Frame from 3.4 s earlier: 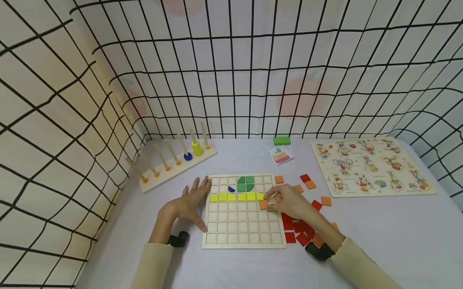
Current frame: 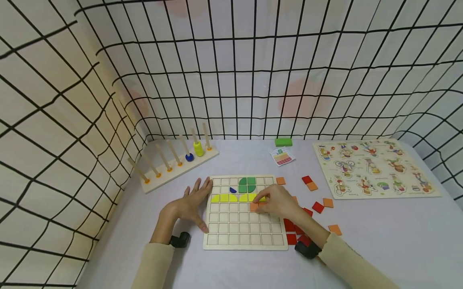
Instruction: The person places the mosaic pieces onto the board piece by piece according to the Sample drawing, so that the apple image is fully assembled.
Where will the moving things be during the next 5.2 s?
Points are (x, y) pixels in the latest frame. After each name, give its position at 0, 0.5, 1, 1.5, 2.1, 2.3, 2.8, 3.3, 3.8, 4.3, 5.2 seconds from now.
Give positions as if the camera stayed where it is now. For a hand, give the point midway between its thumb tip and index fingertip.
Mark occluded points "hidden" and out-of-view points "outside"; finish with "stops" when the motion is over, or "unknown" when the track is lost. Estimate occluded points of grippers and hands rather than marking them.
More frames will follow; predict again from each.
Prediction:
orange square tile: (281, 181) (281, 181) (281, 181) (281, 183) (285, 186) (285, 186) (276, 188) (246, 206) stops
right hand: (257, 207) (257, 205) (290, 186) (285, 183) (290, 188) (290, 188) (279, 188) (251, 206) (247, 207) (255, 202) (292, 198)

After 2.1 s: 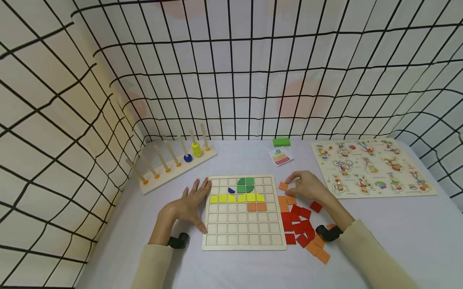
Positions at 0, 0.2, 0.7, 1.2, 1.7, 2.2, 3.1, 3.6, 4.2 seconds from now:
orange square tile: (283, 186) (283, 186) (274, 188) (245, 206) stops
orange square tile: (291, 200) (291, 200) (291, 200) (291, 200) (291, 200) (291, 199) (292, 198) (294, 198) (245, 204)
right hand: (288, 188) (288, 188) (278, 188) (249, 206) (246, 207) (254, 202) (290, 198) (299, 200) (252, 203)

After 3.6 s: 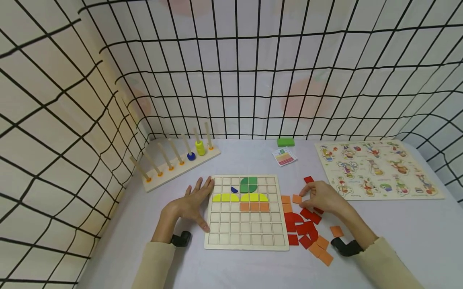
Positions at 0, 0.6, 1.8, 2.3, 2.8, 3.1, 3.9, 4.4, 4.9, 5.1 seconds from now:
orange square tile: (297, 199) (248, 204) (235, 207) stops
orange square tile: (286, 199) (286, 199) (286, 199) (286, 200) (287, 201) (292, 195) (233, 206) (228, 206) stops
right hand: (302, 200) (255, 203) (239, 207) (274, 192) (291, 200) (296, 195) (240, 206) (233, 206) (230, 207) (236, 203)

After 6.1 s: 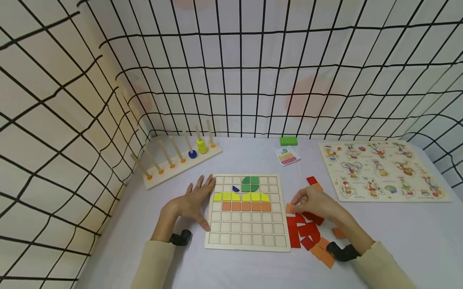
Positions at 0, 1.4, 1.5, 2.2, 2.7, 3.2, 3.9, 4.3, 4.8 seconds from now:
orange square tile: (290, 208) (289, 206) (289, 205) (287, 196) (225, 205) (217, 206) stops
right hand: (294, 207) (293, 204) (294, 205) (289, 196) (232, 204) (224, 206) (221, 206) (247, 193) (318, 187)

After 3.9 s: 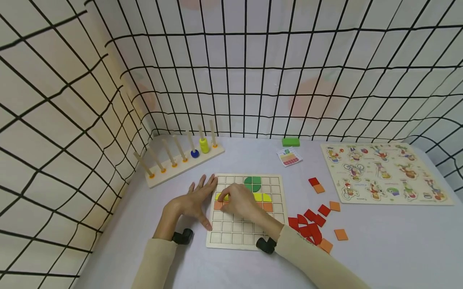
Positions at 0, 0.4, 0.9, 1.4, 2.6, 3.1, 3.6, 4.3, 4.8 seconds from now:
orange square tile: (318, 189) (318, 189) (319, 188) (320, 193) (269, 217) stops
orange square tile: (334, 206) (334, 206) (334, 206) (334, 206) (334, 206) (334, 206) (335, 206) (336, 207) (275, 212)
right hand: (223, 206) (249, 193) (320, 188) (325, 195) (271, 216) (289, 204) (334, 203) (339, 208) (279, 211)

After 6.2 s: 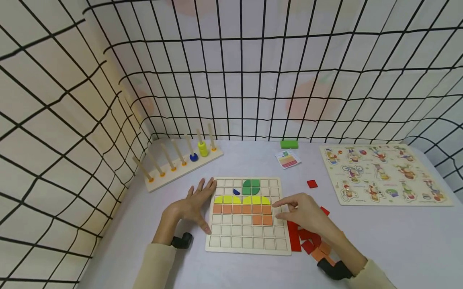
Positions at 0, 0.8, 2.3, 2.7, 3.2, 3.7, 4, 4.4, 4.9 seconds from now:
orange square tile: hidden (336, 233) (248, 219) stops
orange square tile: (325, 248) (325, 248) (325, 248) (325, 248) (325, 248) (325, 248) (325, 248) (331, 236) (332, 236)
right hand: (278, 211) (340, 231) (251, 220) (249, 220) (257, 216) (317, 236) (324, 246) (325, 238) (330, 236)

